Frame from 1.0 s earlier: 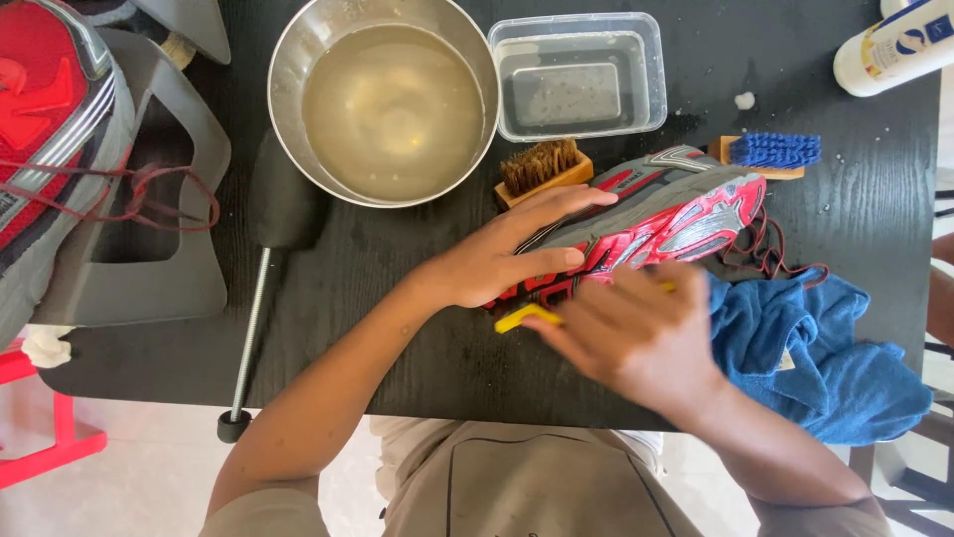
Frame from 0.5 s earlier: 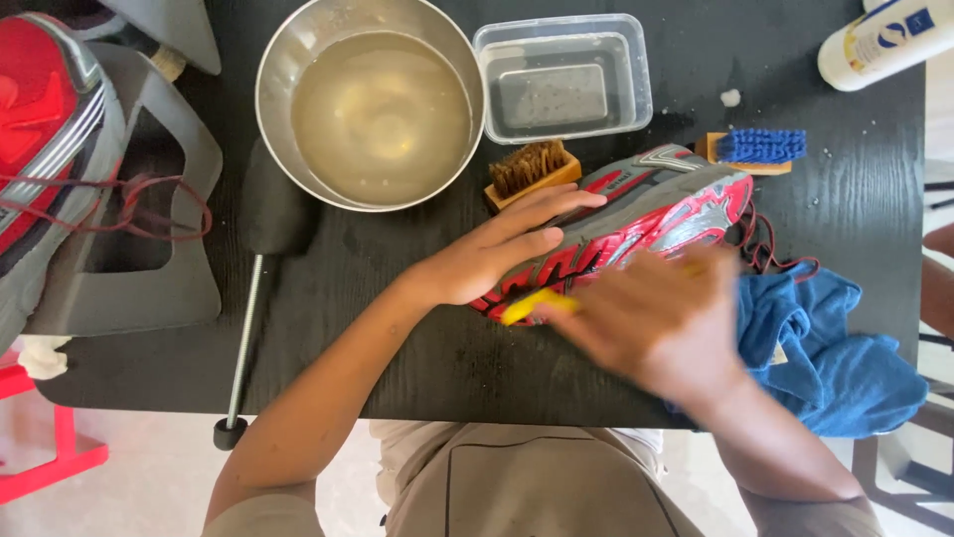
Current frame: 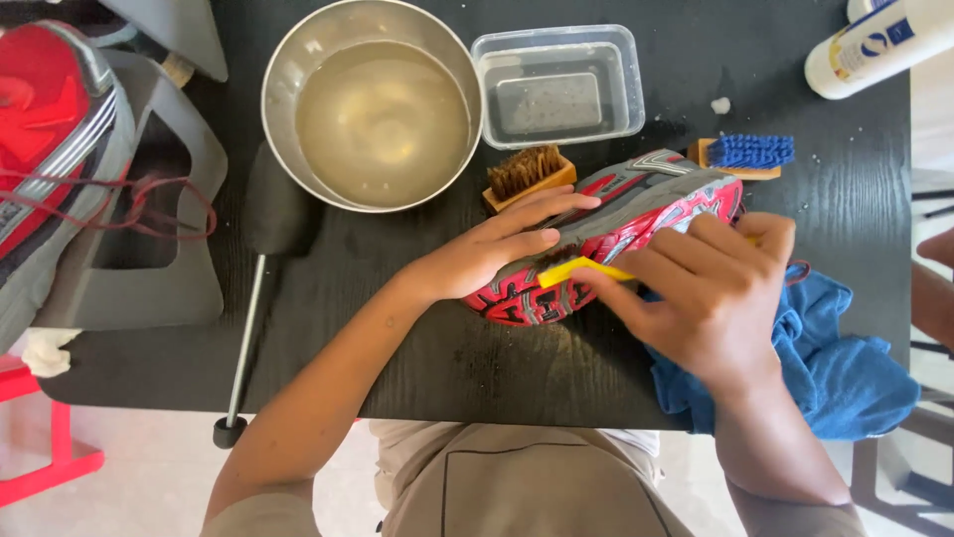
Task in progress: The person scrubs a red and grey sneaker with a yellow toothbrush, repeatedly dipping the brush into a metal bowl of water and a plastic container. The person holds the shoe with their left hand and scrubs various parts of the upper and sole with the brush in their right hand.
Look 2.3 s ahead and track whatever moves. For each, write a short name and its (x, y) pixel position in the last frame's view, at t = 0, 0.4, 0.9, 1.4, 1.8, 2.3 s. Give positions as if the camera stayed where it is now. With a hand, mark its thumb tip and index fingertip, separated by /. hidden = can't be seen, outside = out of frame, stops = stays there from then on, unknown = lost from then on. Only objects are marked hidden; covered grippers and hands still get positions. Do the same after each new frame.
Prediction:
red and grey sneaker: (614, 233) (608, 239) (605, 242) (614, 235) (614, 242) (555, 125)
yellow toothbrush: (608, 270) (577, 295) (522, 332) (555, 326) (738, 241) (758, 187)
left hand: (553, 237)/(593, 205) (555, 245)/(594, 210) (556, 244)/(594, 211) (572, 279)/(590, 201) (561, 256)/(575, 207) (494, 229)/(485, 160)
right hand: (557, 270)/(618, 290) (533, 295)/(591, 313) (507, 329)/(554, 342) (534, 324)/(576, 328) (792, 202)/(793, 268) (704, 261)/(709, 228)

